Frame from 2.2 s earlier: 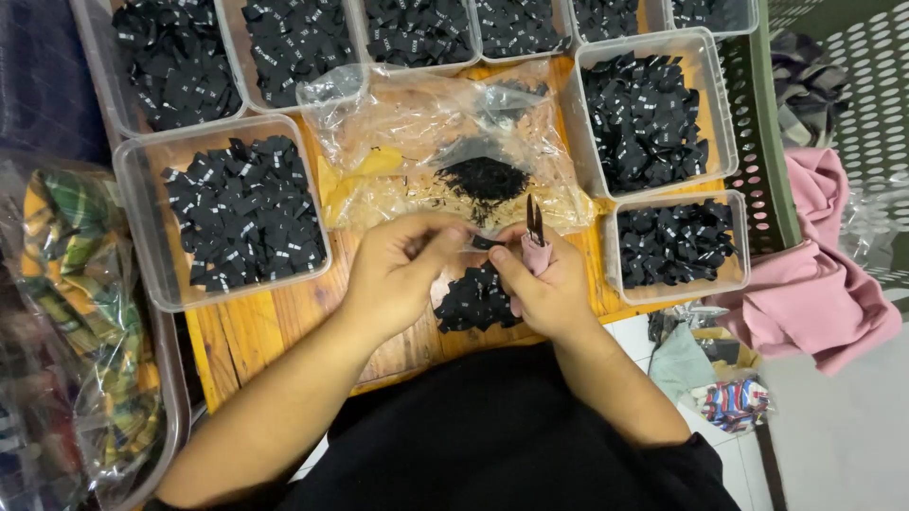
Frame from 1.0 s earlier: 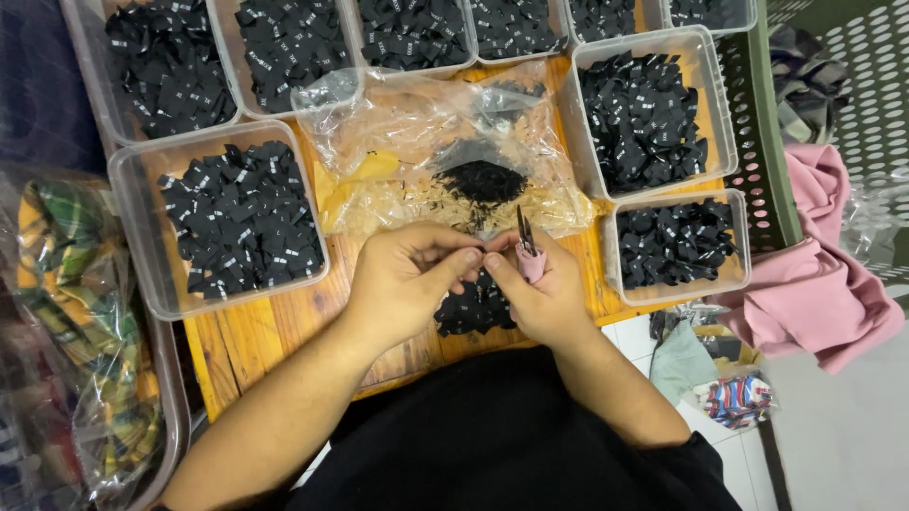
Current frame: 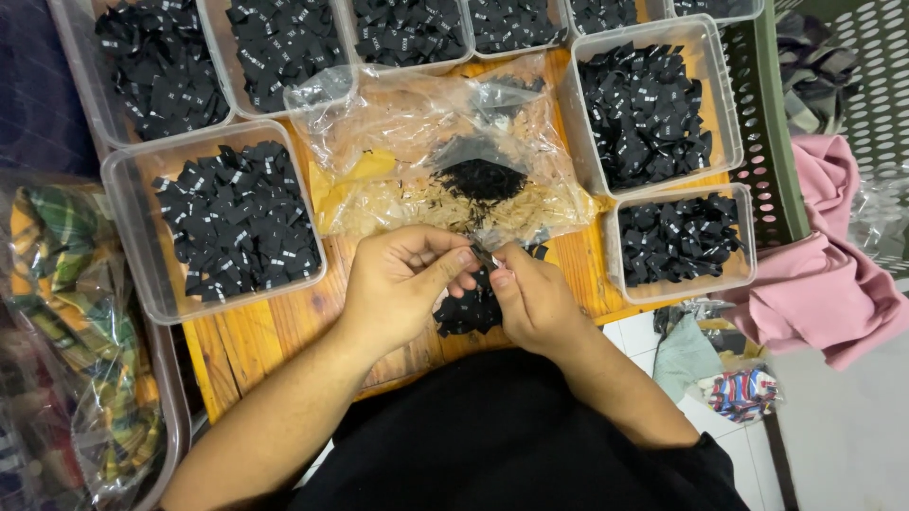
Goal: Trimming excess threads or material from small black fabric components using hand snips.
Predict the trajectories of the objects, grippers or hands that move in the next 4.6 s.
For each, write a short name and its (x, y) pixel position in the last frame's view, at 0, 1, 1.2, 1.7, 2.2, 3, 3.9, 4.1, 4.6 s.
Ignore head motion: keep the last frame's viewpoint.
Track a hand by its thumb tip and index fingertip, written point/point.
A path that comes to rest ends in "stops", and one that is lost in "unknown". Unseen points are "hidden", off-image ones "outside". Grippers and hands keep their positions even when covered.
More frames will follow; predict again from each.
pink-handled thread snips: (496, 264) (489, 257) (490, 255) (489, 251) (504, 245) (524, 262) (523, 258) (515, 263) (533, 247)
left hand: (468, 253)/(472, 249) (465, 248)/(470, 243) (466, 244)/(471, 240) (463, 236)/(468, 236) (464, 243)/(470, 235) (479, 266)/(489, 235) (466, 263)/(469, 198) (468, 262)/(471, 199) (478, 266)/(478, 204)
right hand: (502, 264)/(488, 275) (501, 257)/(489, 280) (499, 253)/(490, 274) (499, 249)/(495, 273) (521, 240)/(509, 276) (499, 257)/(497, 242) (491, 259)/(491, 253) (488, 262)/(489, 263) (493, 253)/(493, 247)

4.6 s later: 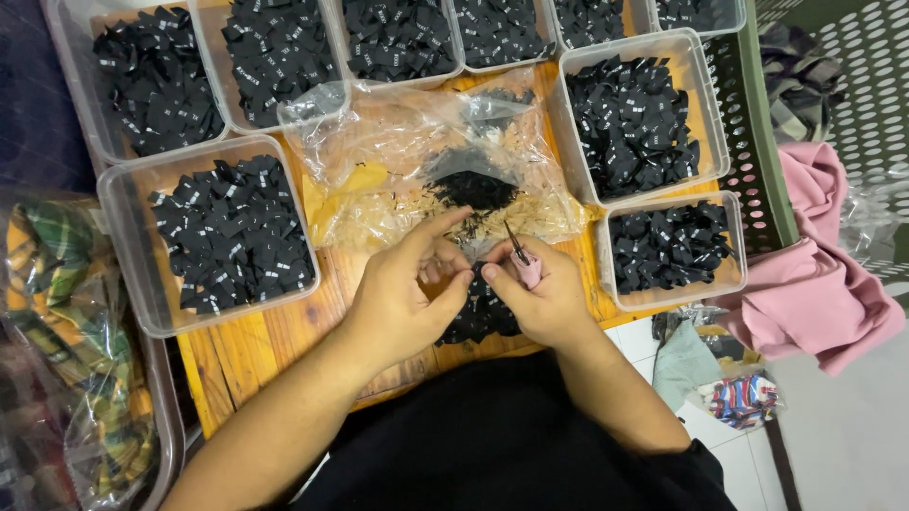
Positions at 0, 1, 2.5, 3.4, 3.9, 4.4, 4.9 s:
pink-handled thread snips: (523, 257) (486, 268) (494, 263) (485, 268) (485, 267) (482, 266) (493, 256)
small black fabric label: (476, 267) (467, 257) stops
left hand: (468, 276)/(467, 215) (455, 259)/(460, 253) (454, 259)/(459, 254) (456, 262)/(462, 259) (455, 261)/(460, 258) stops
right hand: (483, 263)/(483, 257) (487, 275)/(480, 272) (504, 265)/(495, 275) (489, 275)/(485, 281) (488, 275)/(488, 283) (486, 275)/(489, 283) (506, 259)/(500, 276)

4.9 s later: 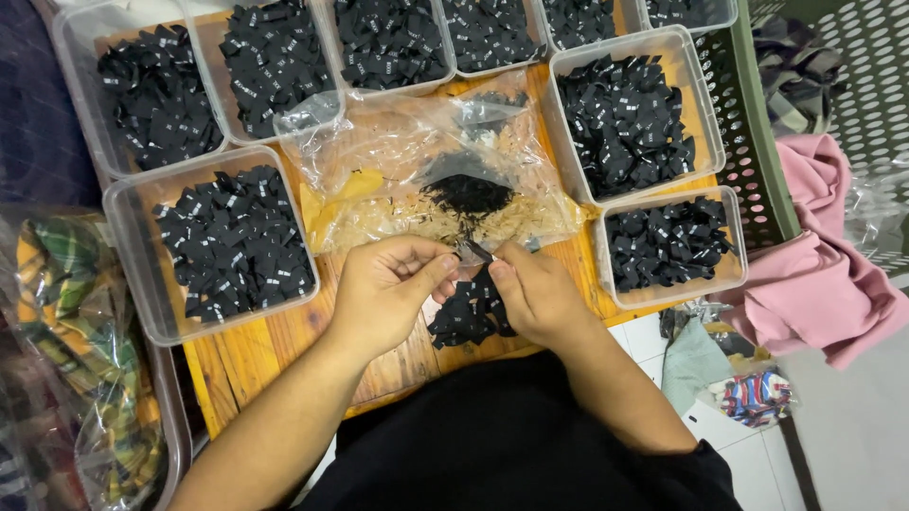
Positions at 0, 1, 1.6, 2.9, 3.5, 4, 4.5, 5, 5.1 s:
pink-handled thread snips: (490, 258) (482, 266) (480, 265) (544, 242) (572, 245) (606, 251) (586, 260) (549, 264) (544, 266)
left hand: (447, 259)/(454, 256) (451, 262)/(458, 258) (451, 263)/(456, 259) (437, 272)/(444, 248) (275, 259)/(268, 246) (482, 307)/(481, 299) (488, 305)/(484, 303) (470, 281)/(473, 265) (475, 273)/(479, 258)
right hand: (502, 261)/(498, 278) (492, 269)/(489, 281) (487, 269)/(487, 282) (560, 238)/(538, 269) (597, 245)/(556, 268) (637, 258)/(579, 276) (615, 263)/(564, 279) (570, 266)/(529, 281) (564, 266)/(526, 282)

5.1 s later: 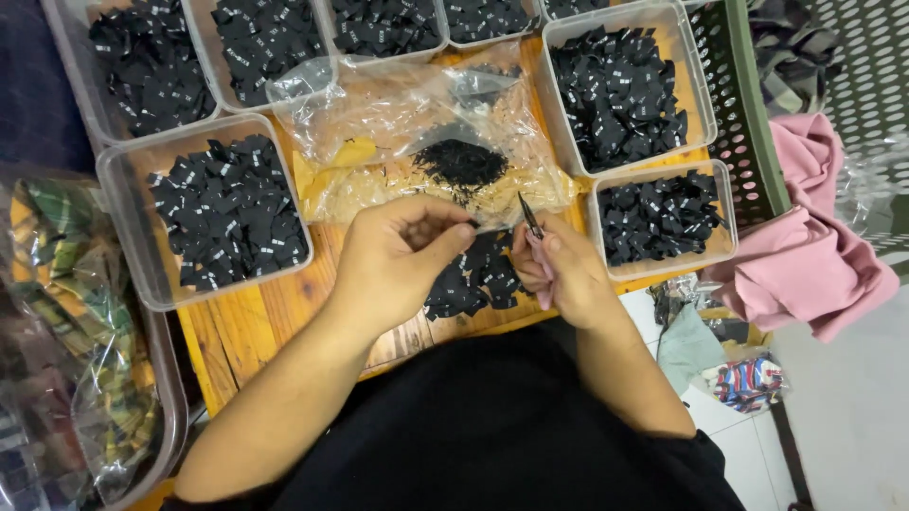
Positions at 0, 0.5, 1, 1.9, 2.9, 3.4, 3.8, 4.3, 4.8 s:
pink-handled thread snips: (535, 231) (503, 243) (497, 248) (489, 242) (485, 240) (482, 228) (508, 214) (514, 215) (504, 217)
small black fabric label: (473, 224) (476, 226) (475, 229) (471, 225) (468, 220) (464, 213) (460, 207) (461, 219) (462, 206)
left hand: (467, 235)/(470, 221) (471, 228)/(478, 222) (466, 227)/(472, 221) (464, 222)/(471, 218) (463, 222)/(467, 216) (459, 213)/(465, 211) (453, 217)/(458, 199) stops
right hand: (555, 230)/(518, 249) (517, 247)/(502, 253) (500, 250)/(494, 251) (499, 243)/(495, 257) (496, 241)/(491, 257) (494, 229)/(496, 246) (521, 213)/(512, 242) (532, 209)/(514, 243) (523, 215)/(503, 247)

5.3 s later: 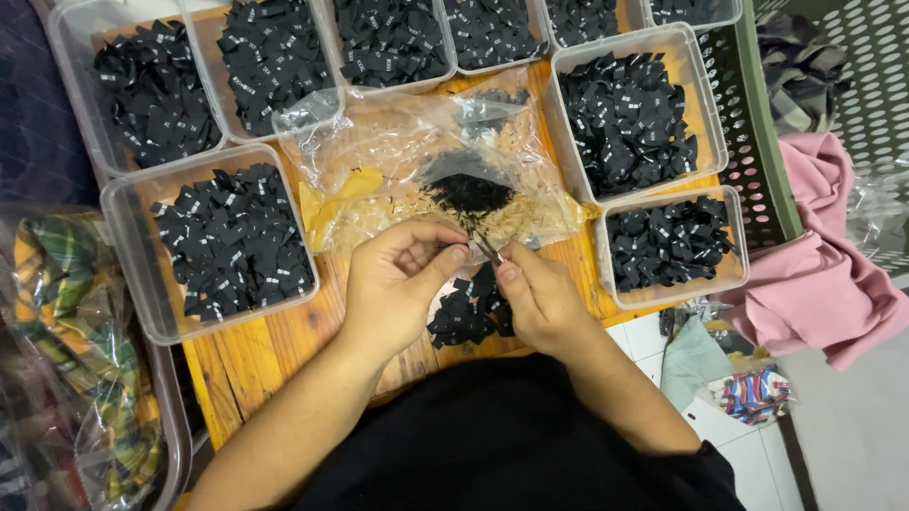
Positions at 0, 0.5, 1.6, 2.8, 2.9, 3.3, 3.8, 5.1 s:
pink-handled thread snips: (496, 257) (490, 264) (485, 262) (502, 245) (509, 241) (530, 245) (543, 247) (544, 254)
small black fabric label: (470, 243) (473, 251) (470, 248) (462, 235) (460, 233) (443, 239) hidden hidden
left hand: (463, 251)/(461, 232) (466, 251)/(464, 236) (463, 252)/(461, 240) (460, 241)/(464, 228) (450, 237)/(462, 225) (403, 240)/(444, 227) (299, 265)/(304, 257) (459, 325)/(454, 305)
right hand: (512, 263)/(496, 279) (492, 270)/(484, 270) (489, 263)/(483, 273) (517, 244)/(507, 276) (526, 242)/(513, 277) (546, 244)/(524, 273) (556, 244)/(534, 271) (554, 256)/(535, 278)

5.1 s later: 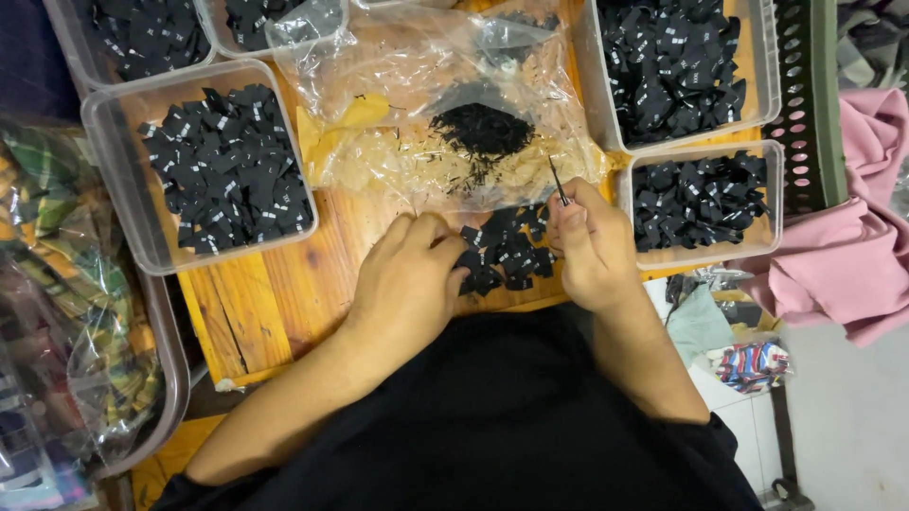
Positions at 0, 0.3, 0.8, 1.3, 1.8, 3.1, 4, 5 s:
pink-handled thread snips: (564, 200) (562, 201) (563, 199) (558, 196) (507, 204) (493, 204) (485, 209) (480, 204)
small black fabric label: hidden hidden hidden (481, 198) (451, 173) (462, 183) stops
left hand: (464, 273)/(461, 251) (467, 265)/(470, 262) (465, 269)/(469, 265) (478, 207)/(492, 189) (447, 179)/(453, 168) (456, 191)/(461, 168) (458, 194)/(464, 188) (457, 191)/(461, 191)
right hand: (575, 201)/(550, 227) (570, 202)/(548, 227) (572, 199)/(546, 228) (570, 199)/(545, 226) (517, 208)/(501, 221) (502, 211)/(493, 214) (496, 213)/(489, 222) (495, 210)/(490, 229)

